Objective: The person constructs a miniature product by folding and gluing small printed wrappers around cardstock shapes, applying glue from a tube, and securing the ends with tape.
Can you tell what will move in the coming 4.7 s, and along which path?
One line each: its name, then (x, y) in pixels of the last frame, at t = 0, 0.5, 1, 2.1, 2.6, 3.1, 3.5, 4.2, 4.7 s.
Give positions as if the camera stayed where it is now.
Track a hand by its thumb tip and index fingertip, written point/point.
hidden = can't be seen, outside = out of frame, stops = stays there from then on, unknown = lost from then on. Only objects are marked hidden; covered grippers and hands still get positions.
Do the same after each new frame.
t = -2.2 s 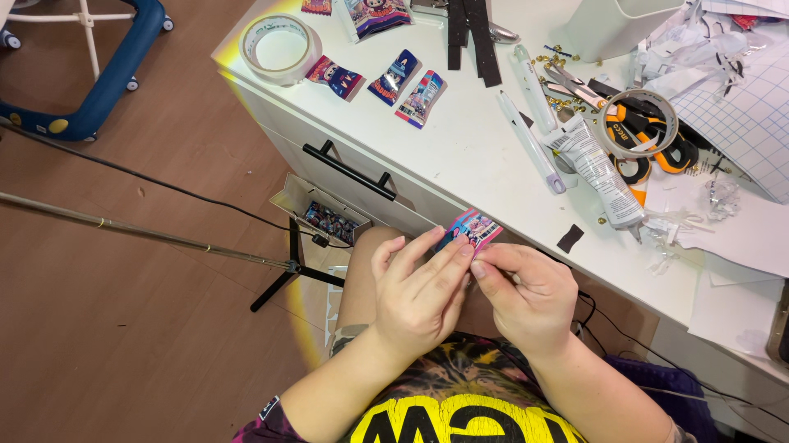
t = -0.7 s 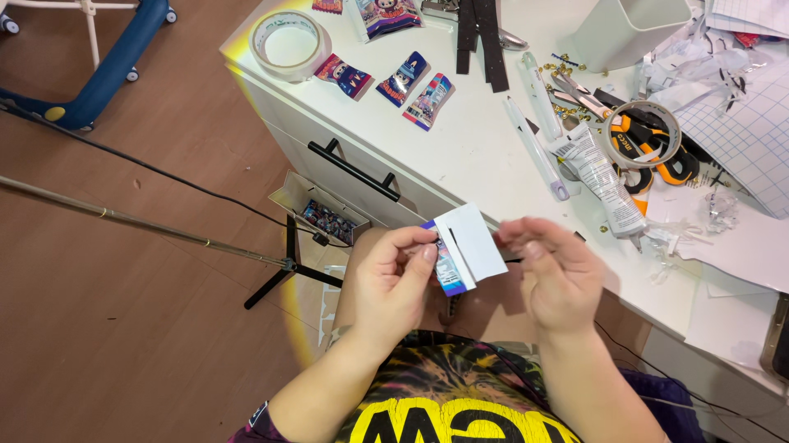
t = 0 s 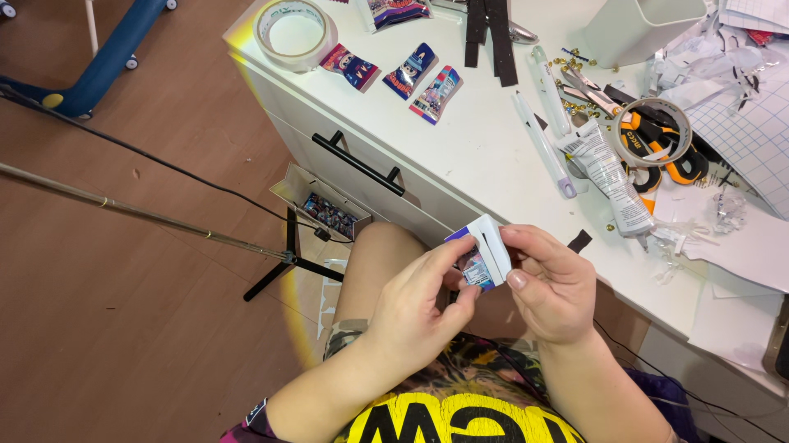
pink and blue printed wrapper: (481, 255) (489, 258) (489, 262) (494, 276) (498, 271) (490, 274) (482, 277) (476, 266) (490, 290)
left hand: (471, 289)/(471, 241) (479, 293)/(472, 235) (481, 294)/(475, 240) (460, 269)/(468, 259) (462, 275)/(464, 265) (461, 278)/(461, 270) (463, 280)/(456, 276) (445, 270)/(441, 262) (456, 293)/(464, 284)
right hand: (514, 277)/(514, 234) (502, 270)/(497, 242) (505, 269)/(494, 242) (504, 281)/(511, 257) (478, 277)/(523, 211) (517, 256)/(560, 208) (489, 275)/(511, 236) (498, 279)/(513, 259) (475, 329)/(467, 288)

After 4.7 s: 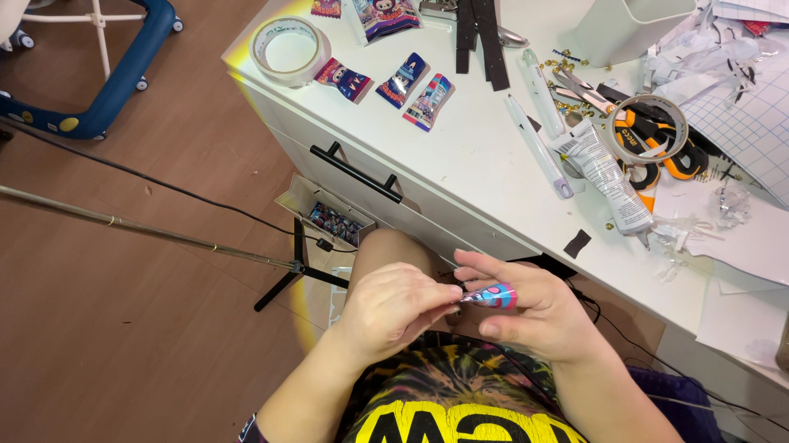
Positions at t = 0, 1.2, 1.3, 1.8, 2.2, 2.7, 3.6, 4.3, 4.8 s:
pink and blue printed wrapper: (486, 297) (482, 291) (481, 293) (472, 287) (470, 299) (463, 297) (473, 293) (474, 299) (443, 294)
left hand: (452, 301)/(459, 291) (444, 290)/(436, 290) (436, 289)/(439, 282) (446, 288)/(448, 244) (466, 318)/(476, 284) (457, 306)/(466, 294) (463, 296)/(456, 293) (454, 277)/(456, 282) (420, 264)/(426, 264)
right hand: (473, 335)/(464, 295) (476, 300)/(471, 287) (474, 300)/(469, 287) (474, 294)/(479, 283) (471, 315)/(481, 299) (458, 323)/(472, 301) (468, 293)/(464, 266) (466, 289)/(465, 280) (476, 344)/(483, 310)

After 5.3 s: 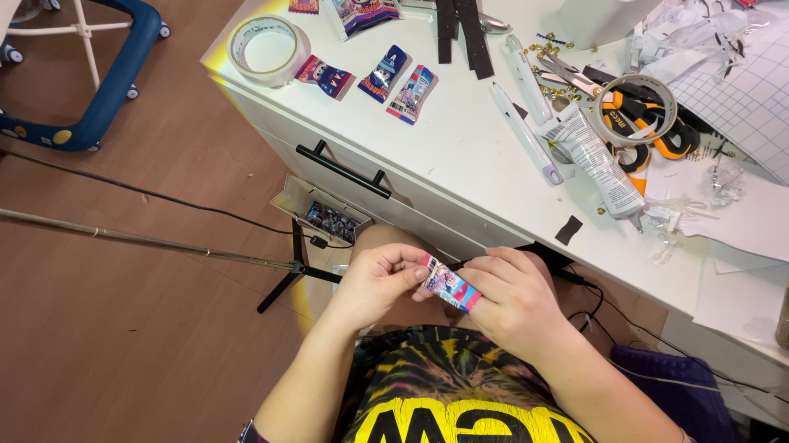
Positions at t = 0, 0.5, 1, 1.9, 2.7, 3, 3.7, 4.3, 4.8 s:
pink and blue printed wrapper: (450, 284) (458, 273) (469, 280) (453, 302) (459, 302) (441, 223) (437, 150) stops
small black cardstock strip: (568, 230) (568, 230) (568, 230) (568, 230) (568, 230) (568, 230) (535, 220) (451, 240) (455, 259)
thin white tape roll: (635, 108) (635, 108) (635, 108) (635, 108) (635, 108) (635, 108) (635, 108) (630, 101) (648, 75)
left hand: (427, 269)/(434, 261) (438, 272)/(439, 249) (437, 276)/(444, 267) (434, 284)/(437, 275) (439, 290)/(438, 281) (421, 222)/(417, 212) (427, 162)/(415, 152) (440, 245)/(441, 240) (443, 257)/(446, 253)
right hand: (459, 294)/(468, 299) (454, 291)/(456, 281) (457, 291)/(452, 274) (436, 325)/(461, 304) (446, 315)/(492, 281) (485, 268)/(515, 219) (540, 233)/(528, 233) (598, 123)/(591, 120) (602, 119)/(599, 121)

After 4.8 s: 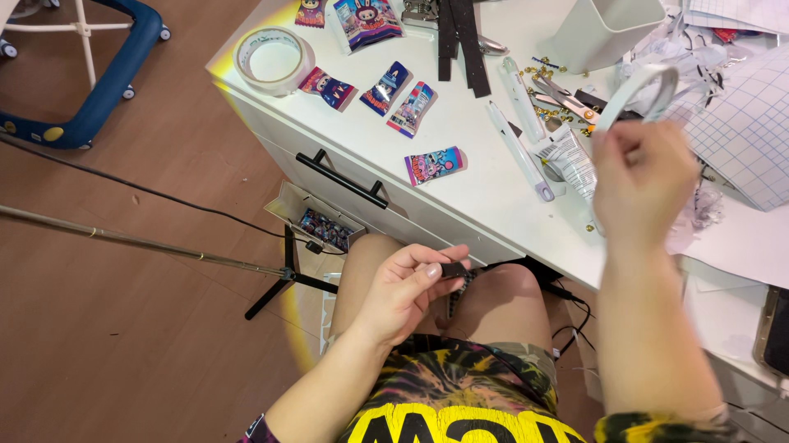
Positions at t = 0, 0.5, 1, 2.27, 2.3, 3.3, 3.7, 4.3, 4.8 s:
small black cardstock strip: (452, 269) (433, 262) (422, 257) (427, 259) (427, 259) (443, 264) (446, 266) (435, 267) (448, 263)
thin white tape roll: (637, 101) (476, 213) (467, 213) (487, 232) (487, 233) (514, 247) (516, 228) (498, 229) (520, 255)
left hand: (439, 267)/(443, 263) (418, 258)/(424, 252) (411, 251)/(419, 249) (419, 266)/(431, 241) (419, 267)/(431, 241) (433, 268)/(431, 234) (438, 269)/(444, 245) (452, 263)/(449, 250) (443, 257)/(445, 252)
right hand: (594, 140)/(592, 142) (453, 242)/(462, 234) (453, 245)/(453, 236) (437, 259)/(445, 250) (436, 260)/(443, 252) (453, 255)/(463, 245) (461, 245)/(472, 236) (454, 259)/(456, 245) (460, 272)/(461, 250)

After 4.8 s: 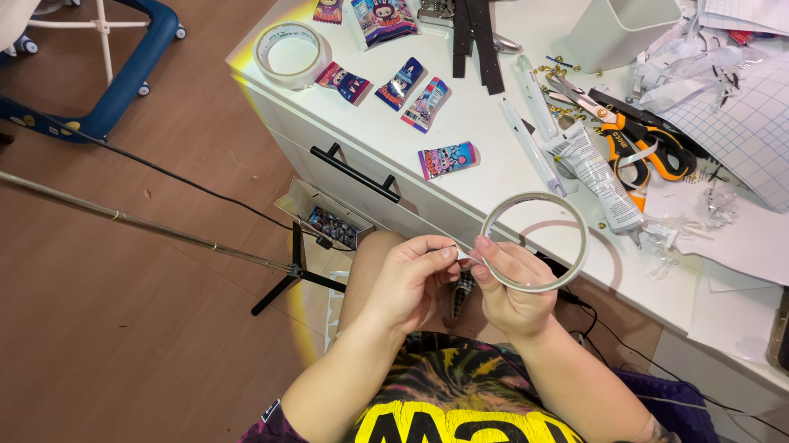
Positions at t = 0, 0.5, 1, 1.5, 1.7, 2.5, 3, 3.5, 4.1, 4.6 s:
pink and blue printed wrapper: (448, 160) (448, 160) (448, 160) (448, 160) (448, 160) (448, 160) (448, 160) (448, 160) (454, 154) (446, 252)
small black cardstock strip: (460, 253) (405, 225) (469, 246) (453, 262) (451, 244) (447, 240) (450, 241) (466, 239) (512, 236) (548, 272)
thin white tape roll: (534, 242) (642, 127) (601, 120) stops
left hand: (453, 250)/(455, 246) (397, 227)/(403, 197) (450, 249)/(454, 246) (442, 257)/(449, 253) (438, 252)/(441, 252) (435, 257)/(438, 253) (440, 255)/(444, 254) (443, 246)/(448, 252) (469, 187)/(462, 156) (434, 254)/(457, 224)
right hand: (472, 263)/(472, 242) (615, 154)/(635, 174) (446, 240)/(451, 259) (451, 232)/(471, 270) (449, 239)/(454, 244) (448, 253)/(446, 254) (456, 250)/(454, 254) (650, 180)/(703, 136) (525, 241)/(531, 234) (562, 266)/(567, 258)

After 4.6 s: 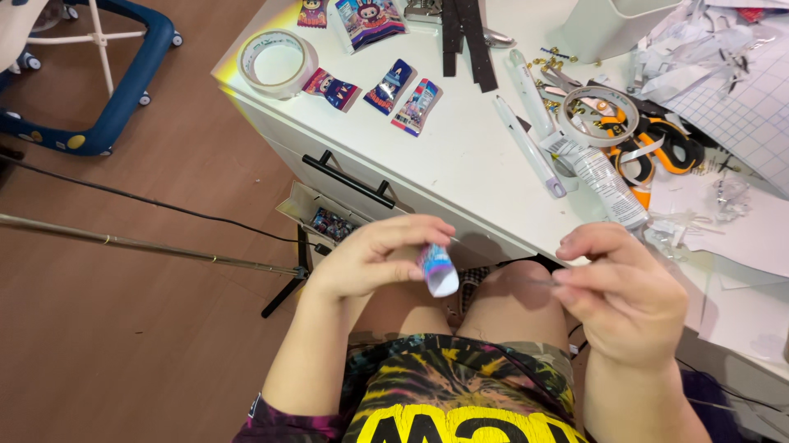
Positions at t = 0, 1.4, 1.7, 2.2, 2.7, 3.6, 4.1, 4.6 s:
pink and blue printed wrapper: (436, 267) (440, 346) (436, 335) (436, 332) (448, 301) (453, 273) (471, 287) (469, 281)
small black cardstock strip: (542, 284) (455, 371) hidden hidden hidden hidden hidden hidden
left hand: (425, 268)/(447, 236) (421, 340)/(458, 322) (423, 331)/(455, 312) (419, 326)/(455, 311) (434, 308)/(457, 279) (423, 266)/(439, 246) (450, 291)/(446, 280) (445, 287)/(440, 280)
right hand: (557, 278)/(562, 269) (469, 390)/(467, 370) (453, 366)/(458, 349) (441, 363)/(457, 353) (447, 328)/(467, 307) (447, 300)/(442, 272) (457, 310)/(446, 256) (464, 298)/(463, 278)

